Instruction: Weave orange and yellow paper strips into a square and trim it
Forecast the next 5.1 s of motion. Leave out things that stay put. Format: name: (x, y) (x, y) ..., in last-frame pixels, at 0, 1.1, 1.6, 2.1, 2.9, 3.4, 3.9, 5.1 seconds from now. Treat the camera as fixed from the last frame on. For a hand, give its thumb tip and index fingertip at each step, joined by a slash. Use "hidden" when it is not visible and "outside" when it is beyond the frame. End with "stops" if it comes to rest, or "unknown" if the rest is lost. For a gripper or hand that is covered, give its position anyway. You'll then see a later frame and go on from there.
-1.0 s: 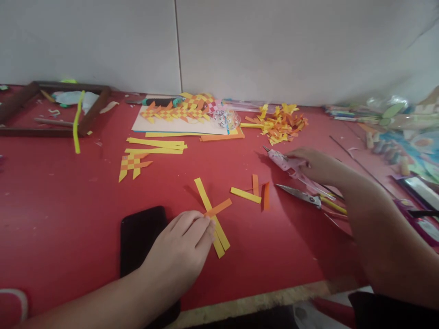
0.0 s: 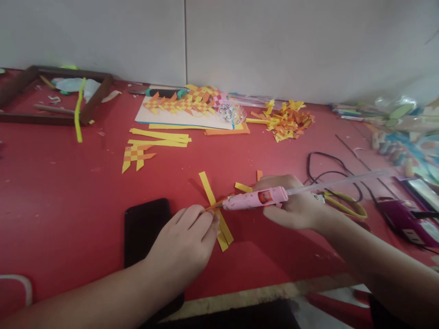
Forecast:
pink hot glue gun: (255, 199) (240, 198) (287, 157) stops
yellow and orange paper weave: (216, 212) (216, 211) (217, 211) (216, 210) (221, 221) (221, 224) stops
left hand: (214, 227)/(217, 218) (211, 226)/(218, 217) (209, 227)/(218, 218) (212, 227)/(218, 217) (211, 228)/(214, 222) stops
right hand: (267, 205)/(278, 208) (253, 197)/(271, 197) (313, 148)/(290, 147) (243, 189)/(230, 183) (223, 200)/(210, 187) (224, 205)/(211, 196) (225, 205)/(211, 197) (227, 212)/(214, 212)

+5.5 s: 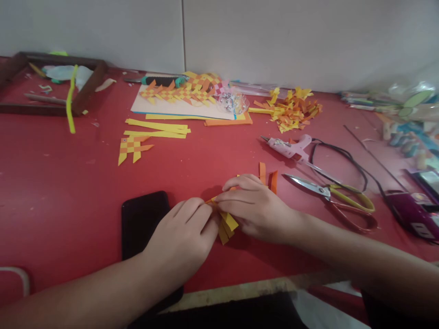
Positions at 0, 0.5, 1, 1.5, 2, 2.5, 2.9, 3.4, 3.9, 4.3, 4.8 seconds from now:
yellow and orange paper weave: (224, 220) (224, 222) (223, 222) (222, 221) (223, 219) (222, 219) (221, 223) (218, 224) (230, 193) (226, 194) (223, 191)
folded yellow paper strip: (241, 179) (241, 179) (241, 179) (241, 179) (241, 179) (241, 179) (246, 181) (265, 176) (286, 178) (256, 166) (236, 204)
folded darker orange paper strip: (274, 182) (274, 182) (274, 182) (274, 182) (274, 182) (274, 182) (278, 180) (283, 178) (276, 185) (263, 173) (249, 159)
left hand: (209, 218)/(212, 217) (209, 218)/(211, 222) (209, 219)/(214, 210) (209, 222)/(211, 222) (208, 220)/(216, 213) (215, 216)/(214, 215) (212, 205)/(210, 204) (216, 203)/(213, 203) (219, 179)/(225, 184) (216, 203)/(223, 201) (200, 211)/(216, 200)
right hand: (233, 207)/(216, 213) (232, 213)/(217, 214) (227, 256)/(220, 216) (229, 246)/(219, 216) (231, 236)/(225, 213) (249, 207)/(238, 203) (243, 179)/(245, 178) (260, 176)/(262, 172) (286, 175)/(284, 169) (256, 169)/(257, 164) (241, 202)/(232, 203)

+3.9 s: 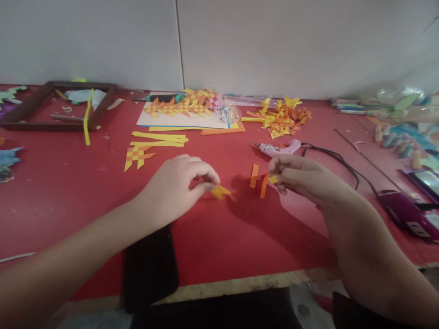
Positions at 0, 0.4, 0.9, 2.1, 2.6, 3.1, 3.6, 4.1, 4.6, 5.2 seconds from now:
yellow and orange paper weave: (219, 192) (218, 194) (217, 192) (217, 192) (211, 195) stops
folded yellow paper strip: (272, 179) (246, 169) (227, 204) (219, 202) (223, 195) (220, 196) (220, 197) (221, 196) (230, 186) (229, 188)
folded orange paper strip: (254, 175) (245, 175) (247, 168) stops
folded darker orange paper strip: (264, 186) (252, 175) (239, 163) stops
left hand: (210, 180)/(215, 185) (209, 203)/(216, 202) (195, 210)/(211, 200) (197, 213)/(211, 203) (202, 212)/(207, 213) (202, 203)/(206, 194) (201, 203)/(200, 205) (211, 216)/(209, 218) (211, 219)/(213, 216) (212, 228)/(213, 217)
right hand: (273, 176)/(271, 171) (246, 172)/(247, 167) (232, 202)/(224, 203) (227, 205)/(219, 208) (228, 209)/(221, 210) (228, 212)/(219, 215) (225, 215)/(219, 217) (222, 215)/(218, 214) (236, 203)/(233, 207) (298, 153)/(282, 151)

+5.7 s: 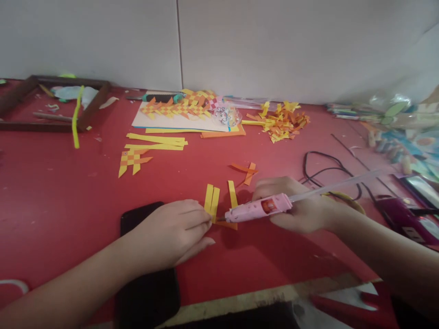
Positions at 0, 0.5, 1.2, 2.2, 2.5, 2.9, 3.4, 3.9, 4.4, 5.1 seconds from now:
pink hot glue gun: (259, 208) (256, 209) (253, 208) (287, 156) stops
folded yellow paper strip: (233, 194) (233, 194) (233, 194) (233, 194) (233, 194) (226, 207) (233, 205) (240, 208) (224, 217) (219, 210)
left hand: (216, 238)/(215, 226) (216, 239)/(214, 227) (215, 240)/(212, 228) (215, 240)/(215, 229) (215, 241)/(214, 230) (215, 239)/(213, 231) (207, 222)/(214, 217) (208, 222)/(212, 224) (218, 221)/(217, 219) (209, 213)/(211, 220)
right hand: (267, 211)/(269, 215) (269, 209)/(280, 212) (266, 208)/(279, 208) (310, 148)/(291, 149) unknown

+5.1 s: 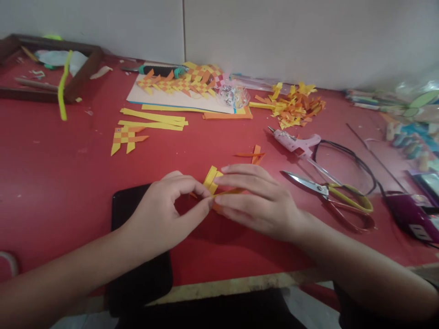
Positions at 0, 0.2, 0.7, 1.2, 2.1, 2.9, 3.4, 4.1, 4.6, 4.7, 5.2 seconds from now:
yellow and orange paper weave: (211, 183) (211, 183) (209, 188) (207, 191) (206, 193) (207, 191) (211, 189) (212, 188) (213, 186) stops
folded yellow paper strip: (218, 194) (217, 199) (217, 194) (208, 196) hidden hidden (216, 191) (217, 190) (218, 187) (218, 187) (220, 182)
left hand: (207, 196)/(208, 204) (211, 202)/(213, 209) (202, 197)/(201, 200) (200, 197)/(203, 200) (202, 201)/(202, 205) (195, 216)/(208, 209) (193, 216)/(209, 213) (192, 218)/(211, 209) (193, 215)/(211, 206) (193, 216)/(211, 206) (192, 209)/(215, 199)
right hand: (226, 204)/(220, 201) (228, 208)/(220, 211) (225, 199)/(219, 204) (220, 201)/(217, 212) (217, 202)/(215, 214) (216, 203)/(214, 214) (218, 182)/(210, 176) (223, 178)/(216, 175) (223, 211)/(215, 208) stops

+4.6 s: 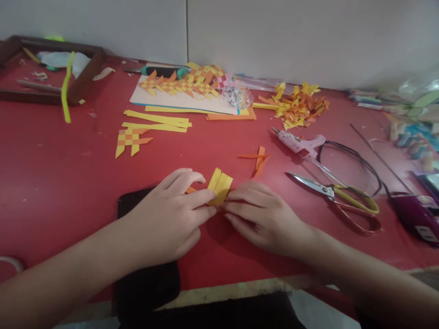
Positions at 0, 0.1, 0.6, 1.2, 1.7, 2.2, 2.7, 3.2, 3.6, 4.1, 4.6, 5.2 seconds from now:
yellow and orange paper weave: (219, 189) (219, 189) (220, 186) (219, 191) (218, 190) (221, 189) (246, 223) (228, 215) stops
folded yellow paper strip: (224, 190) (224, 190) (226, 185) (226, 193) (224, 192) (228, 188) (258, 227) hidden hidden hidden hidden hidden
left hand: (199, 219)/(217, 209) (200, 220)/(217, 209) (198, 213)/(221, 202) (207, 208)/(214, 197) (206, 201)/(206, 199) (203, 194)/(204, 197) (194, 164)/(208, 166) (217, 216)/(217, 207) (221, 219)/(215, 210) (227, 239)/(215, 210) (228, 233)/(216, 208) (216, 195)/(215, 193)
right hand: (230, 214)/(222, 211) (230, 215)/(221, 209) (230, 215)/(220, 211) (231, 208)/(224, 210) (225, 213)/(227, 214) (220, 220)/(226, 205) (244, 193)/(245, 186) (232, 211)/(229, 201) (228, 214)/(223, 204) (244, 214)/(226, 205) (233, 213)/(227, 209) (233, 216)/(225, 208)

